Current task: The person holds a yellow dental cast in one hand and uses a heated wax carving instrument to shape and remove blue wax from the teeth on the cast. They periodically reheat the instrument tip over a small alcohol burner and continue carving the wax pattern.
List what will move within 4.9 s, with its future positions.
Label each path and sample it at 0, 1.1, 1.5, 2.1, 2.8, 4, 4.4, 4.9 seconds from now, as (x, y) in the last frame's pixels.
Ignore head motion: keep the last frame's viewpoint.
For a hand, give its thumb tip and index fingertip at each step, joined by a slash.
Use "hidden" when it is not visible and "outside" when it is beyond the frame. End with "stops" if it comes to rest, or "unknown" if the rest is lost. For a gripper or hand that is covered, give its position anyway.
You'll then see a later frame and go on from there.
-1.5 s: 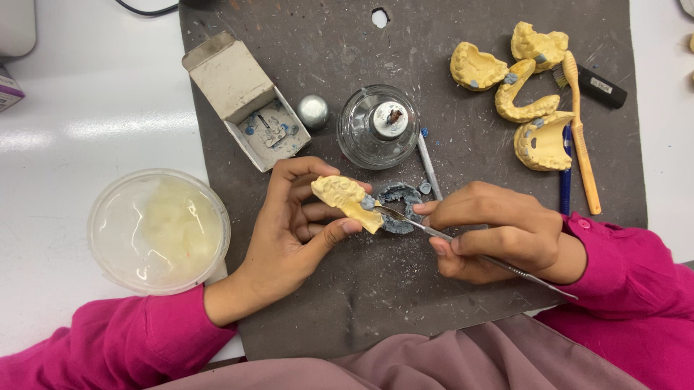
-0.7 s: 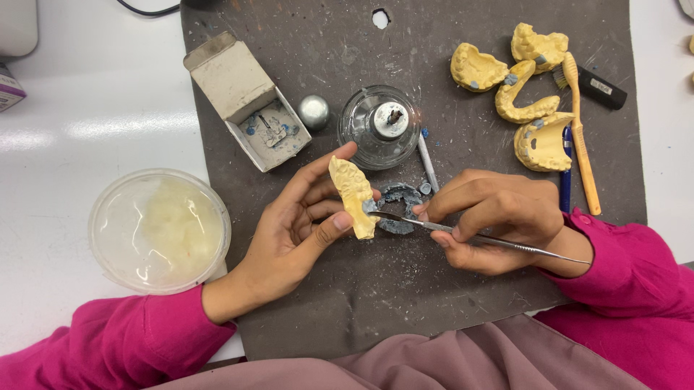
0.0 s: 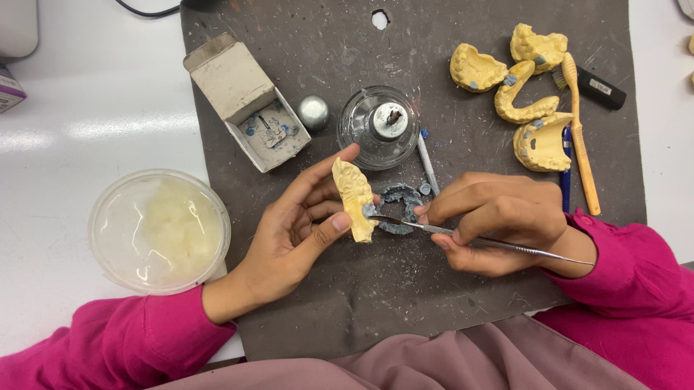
yellow partial dental cast with blue wax: (355, 199) (356, 203) (355, 203) (352, 213) (351, 213) (348, 203) (351, 203) (354, 206)
thin double-ended metal wax carver: (479, 239) (480, 242) (479, 243) (531, 182) (495, 140) (485, 118) (474, 115) (465, 115)
left hand: (347, 218)/(351, 150) (348, 221)/(352, 154) (347, 221)/(351, 155) (354, 229)/(348, 190) (352, 228)/(334, 196) (348, 215)/(344, 178) (348, 218)/(350, 179) (349, 220)/(355, 179)
right hand: (436, 236)/(462, 232) (435, 243)/(461, 237) (432, 239)/(458, 235) (497, 164)/(521, 148) (474, 137)/(492, 120) (460, 134)/(474, 118) (445, 133)/(459, 121) (447, 125)/(454, 120)

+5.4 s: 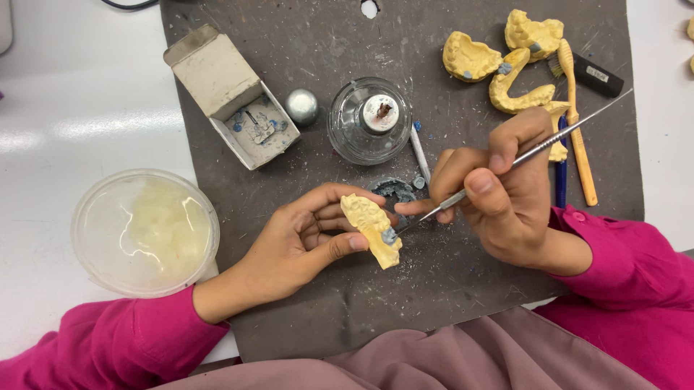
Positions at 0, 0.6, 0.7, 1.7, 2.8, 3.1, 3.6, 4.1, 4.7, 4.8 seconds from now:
thin double-ended metal wax carver: (510, 165) (541, 198) (543, 200) stops
right hand: (481, 179)/(501, 163) (481, 202)/(510, 195) (476, 204)/(493, 200) (473, 206)/(505, 200) (481, 206)/(499, 200) (475, 201)/(503, 194) (474, 201)/(491, 205) (471, 209)/(502, 203) stops

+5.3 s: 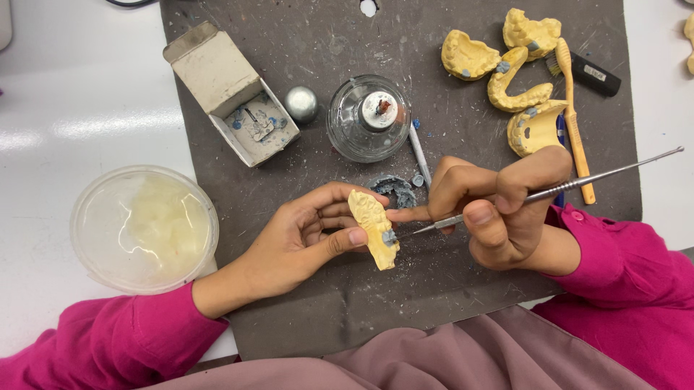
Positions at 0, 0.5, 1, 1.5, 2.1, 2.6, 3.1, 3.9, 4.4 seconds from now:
yellow partial dental cast with blue wax: (373, 229) (373, 227) (368, 221) (365, 209) (364, 208) (357, 207) stops
thin double-ended metal wax carver: (536, 196) (535, 200) (547, 149) (477, 94) (475, 95) (457, 105) (446, 104) (493, 96) (517, 217)
left hand: (361, 236)/(380, 204) (362, 236)/(379, 203) (360, 232)/(367, 191) (357, 230)/(355, 198) (355, 227)/(350, 197) (351, 223)/(343, 193) (352, 220)/(339, 192) (351, 223)/(344, 187) (354, 223)/(340, 192)
right hand: (470, 201)/(497, 192) (467, 207)/(489, 205) (499, 142)/(521, 138) (487, 84)/(485, 91) (484, 83)/(482, 90) (428, 117)/(447, 107) (421, 118)/(435, 110) (492, 84)/(495, 91) (445, 205)/(468, 223)

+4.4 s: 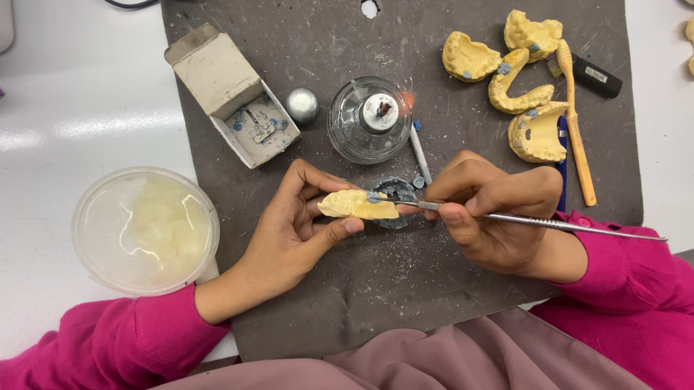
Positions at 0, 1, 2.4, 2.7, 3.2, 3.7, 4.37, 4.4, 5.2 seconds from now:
thin double-ended metal wax carver: (518, 219) (519, 231) (521, 240) (524, 241) (518, 246) (509, 251) (517, 256) (520, 257) (506, 103)
right hand: (446, 207)/(469, 225) (443, 215)/(469, 230) (446, 222)/(475, 235) (448, 219)/(479, 235) (439, 224)/(475, 239) (434, 223)/(470, 237) (443, 225)/(472, 239) (444, 224)/(470, 239) (505, 91)/(510, 98)

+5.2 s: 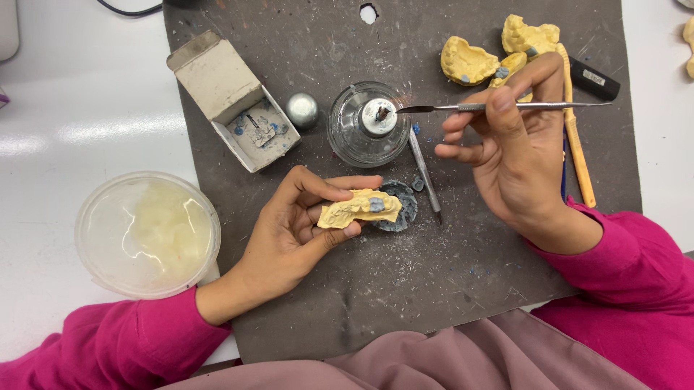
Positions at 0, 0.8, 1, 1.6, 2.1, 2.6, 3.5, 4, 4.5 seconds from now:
yellow partial dental cast with blue wax: (360, 208) (348, 201) (350, 203) (354, 201) (362, 202) (362, 207) stops
thin double-ended metal wax carver: (504, 106) (475, 104) (463, 109) (452, 110) (530, 200) (526, 234) (520, 255) stops
left hand: (352, 226)/(341, 199) (341, 209)/(344, 175) (344, 211)/(351, 177) (346, 205)/(360, 157) (351, 214)/(353, 182) (354, 220)/(341, 195) stops
right hand: (503, 94)/(508, 101) (442, 112)/(461, 108) (434, 121)/(449, 114) (423, 129)/(439, 122) (492, 189)/(517, 172) (468, 218)/(511, 202) (453, 229)/(486, 238) (451, 230)/(484, 239) (450, 229)/(480, 238)

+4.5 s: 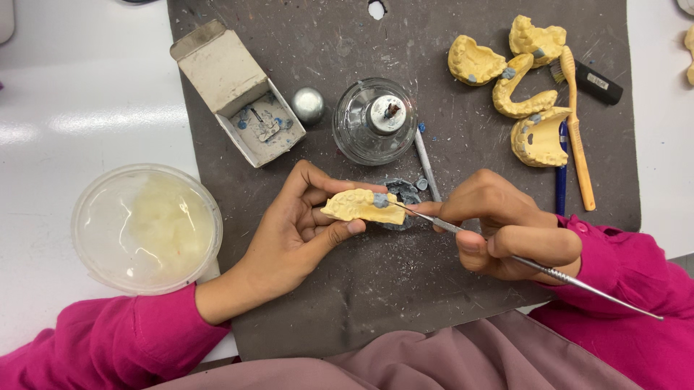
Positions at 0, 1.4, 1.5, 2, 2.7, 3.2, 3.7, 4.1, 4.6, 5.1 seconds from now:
yellow partial dental cast with blue wax: (363, 207) (364, 210) (365, 211) (357, 206) (354, 198) (350, 203) (368, 223) (377, 243) stops
thin double-ended metal wax carver: (518, 258) (537, 247) (540, 247) (557, 229) (463, 151) stops
silver craft knife: (428, 171) (428, 171) (428, 171) (428, 171) (428, 171) (420, 168) (461, 162) (547, 188) (501, 238) (502, 251)
left hand: (355, 219)/(341, 194) (354, 223)/(342, 197) (355, 225)/(341, 198) (348, 213)/(357, 176) (348, 216)/(344, 138) (354, 226)/(353, 158) (360, 236)/(374, 158) (367, 251)/(401, 197) (367, 247)/(396, 188) (367, 250)/(394, 188)
right hand: (452, 229)/(482, 239) (476, 222)/(510, 227) (481, 224)/(519, 224) (490, 224)/(517, 213) (435, 207)/(455, 186) (433, 186)/(443, 177) (456, 170)/(465, 163) (482, 239)/(509, 202) (434, 260)/(446, 237) (431, 271)/(440, 253)

